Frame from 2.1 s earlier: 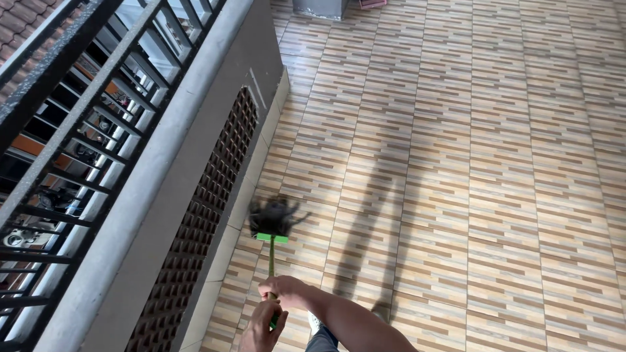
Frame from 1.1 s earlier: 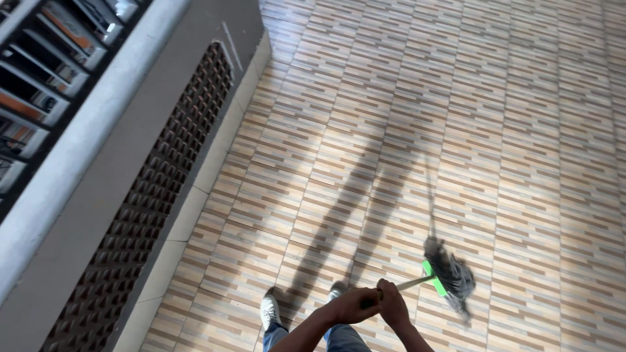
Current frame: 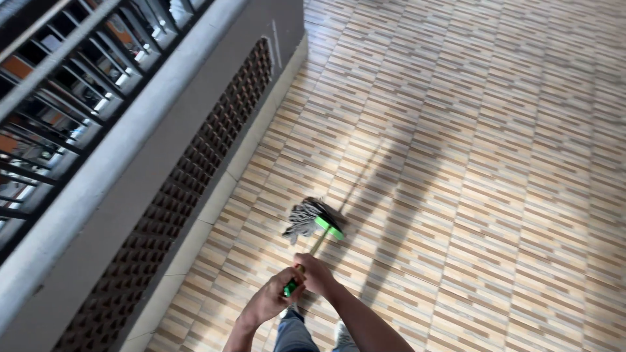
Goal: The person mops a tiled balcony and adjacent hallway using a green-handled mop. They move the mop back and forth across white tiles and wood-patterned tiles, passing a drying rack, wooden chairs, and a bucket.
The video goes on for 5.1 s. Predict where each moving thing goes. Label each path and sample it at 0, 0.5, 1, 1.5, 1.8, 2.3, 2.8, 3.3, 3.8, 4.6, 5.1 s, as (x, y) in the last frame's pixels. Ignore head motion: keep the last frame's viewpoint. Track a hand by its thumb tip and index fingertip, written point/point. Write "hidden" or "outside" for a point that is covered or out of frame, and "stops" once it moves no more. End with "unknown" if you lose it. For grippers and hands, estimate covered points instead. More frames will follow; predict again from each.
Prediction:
green-handled string mop: (322, 238) (471, 333) (340, 293) (170, 304) (247, 303) outside outside outside outside outside outside
left hand: (304, 289)/(303, 284) outside (300, 348)/(300, 340) outside outside outside outside outside outside outside outside
right hand: (298, 271)/(301, 270) (420, 345)/(422, 347) (303, 318)/(306, 319) outside (240, 347)/(242, 351) outside outside outside outside outside outside

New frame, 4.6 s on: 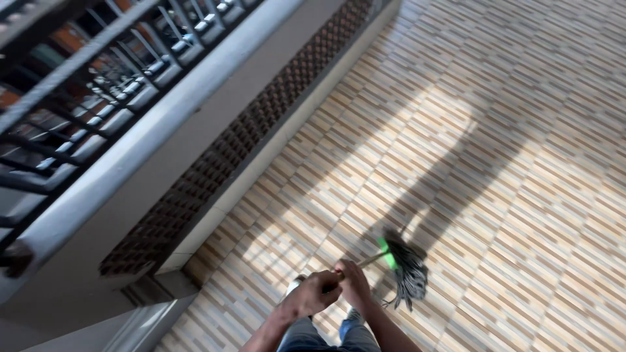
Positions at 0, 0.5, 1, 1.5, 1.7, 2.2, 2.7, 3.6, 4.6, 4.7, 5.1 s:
green-handled string mop: (379, 256) (228, 216) (384, 303) outside (400, 331) (206, 281) outside outside outside outside outside
left hand: (339, 290)/(334, 293) (241, 282)/(235, 284) outside/(369, 351) outside outside outside outside outside outside outside outside
right hand: (339, 275)/(339, 276) (231, 260)/(231, 262) (354, 325)/(360, 317) outside (338, 336)/(343, 336) (198, 330)/(200, 333) outside outside outside outside outside

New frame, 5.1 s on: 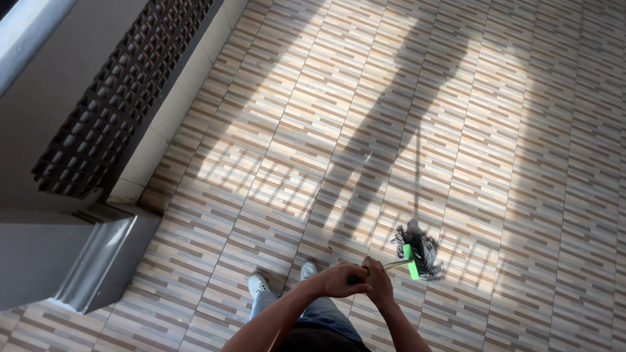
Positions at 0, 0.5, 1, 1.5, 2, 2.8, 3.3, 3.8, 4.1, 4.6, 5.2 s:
green-handled string mop: (401, 263) (237, 241) (164, 336) outside outside (423, 328) outside outside outside (605, 272) outside
left hand: (369, 290)/(353, 286) (238, 305)/(230, 312) outside outside outside (483, 335)/(486, 340) outside outside outside outside outside
right hand: (362, 271)/(365, 273) (233, 283)/(238, 276) outside outside outside (434, 323)/(431, 315) outside outside outside (598, 277)/(597, 277) outside

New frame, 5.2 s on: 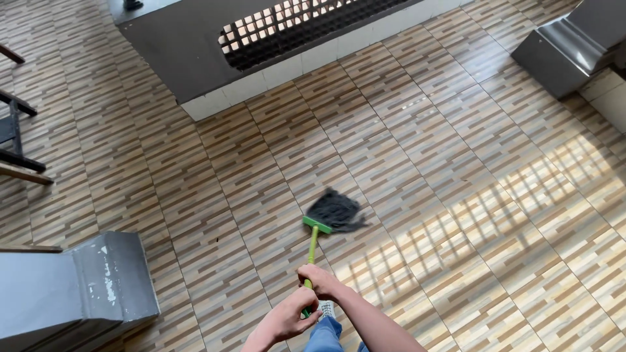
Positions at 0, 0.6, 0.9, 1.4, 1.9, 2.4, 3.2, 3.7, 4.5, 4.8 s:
green-handled string mop: (314, 239) (370, 307) outside outside outside outside outside (39, 222) outside outside
left hand: (321, 312)/(312, 312) outside outside outside outside outside outside (45, 308)/(42, 312) outside outside
right hand: (304, 287)/(306, 283) (353, 344)/(361, 348) outside outside outside outside outside (78, 261)/(79, 260) outside outside

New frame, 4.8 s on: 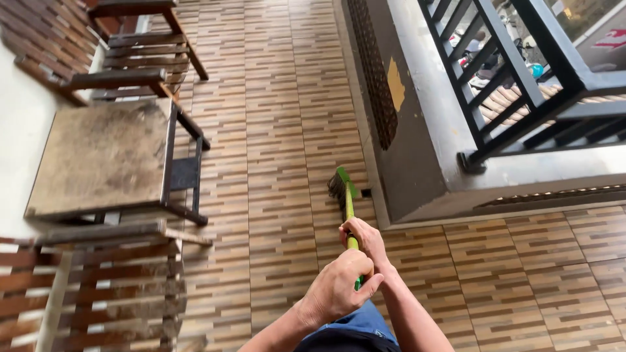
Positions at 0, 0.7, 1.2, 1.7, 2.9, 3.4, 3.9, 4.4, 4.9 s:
green-handled string mop: (349, 200) outside outside outside outside outside outside outside outside
left hand: (380, 278)/(364, 285) (316, 24)/(306, 28) outside outside outside outside outside outside outside
right hand: (344, 233)/(348, 237) (303, 37)/(305, 37) outside outside outside outside outside outside outside

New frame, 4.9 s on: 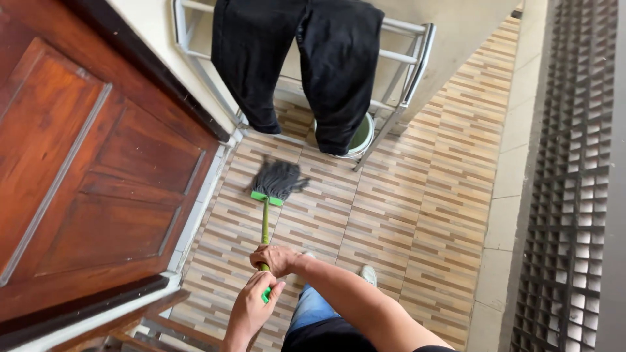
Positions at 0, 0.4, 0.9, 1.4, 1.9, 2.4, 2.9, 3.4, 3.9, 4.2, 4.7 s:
green-handled string mop: (266, 215) (354, 232) (497, 283) (413, 271) (267, 282) (385, 304) outside (361, 348) outside outside outside
left hand: (282, 283)/(273, 291) (357, 306)/(347, 313) (482, 346)/(473, 343) (379, 347)/outside outside outside outside outside outside outside outside
right hand: (261, 273)/(260, 268) (326, 287)/(328, 280) (449, 313)/(449, 308) (365, 308)/(366, 303) (272, 338)/(271, 339) (368, 343)/(368, 340) outside outside outside outside outside

